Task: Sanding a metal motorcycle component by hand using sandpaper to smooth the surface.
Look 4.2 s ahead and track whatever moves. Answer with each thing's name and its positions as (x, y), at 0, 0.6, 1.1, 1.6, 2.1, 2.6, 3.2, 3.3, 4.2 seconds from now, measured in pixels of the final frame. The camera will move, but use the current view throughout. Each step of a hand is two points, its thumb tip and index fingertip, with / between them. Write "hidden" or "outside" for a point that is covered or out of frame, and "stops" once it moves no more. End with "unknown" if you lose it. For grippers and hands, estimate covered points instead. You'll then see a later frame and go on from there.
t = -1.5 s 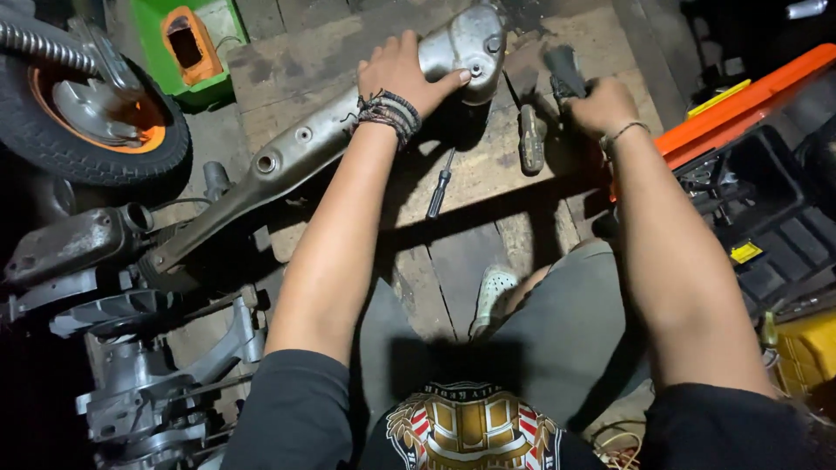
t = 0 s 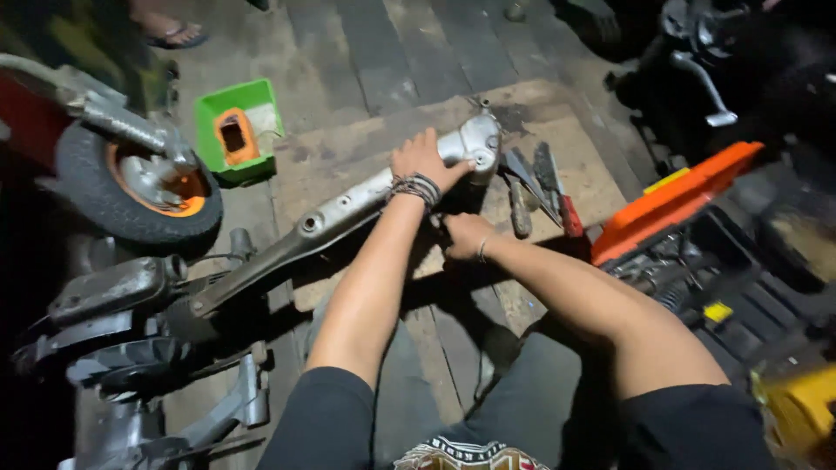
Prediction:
black-handled screwdriver: (441, 230) (540, 183) (514, 170) (501, 160) stops
left hand: (473, 161)/(436, 145) (468, 186)/(451, 134) (479, 175)/(445, 129) (479, 176)/(445, 129) (477, 181)/(443, 134) (476, 180)/(442, 133) stops
right hand: (445, 250)/(450, 233) (535, 190)/(519, 182) (527, 193)/(514, 168) (526, 207)/(498, 165) (509, 202)/(500, 184) (523, 197)/(505, 174) (510, 200)/(499, 177) (512, 193)/(498, 172) (535, 188)/(495, 158)

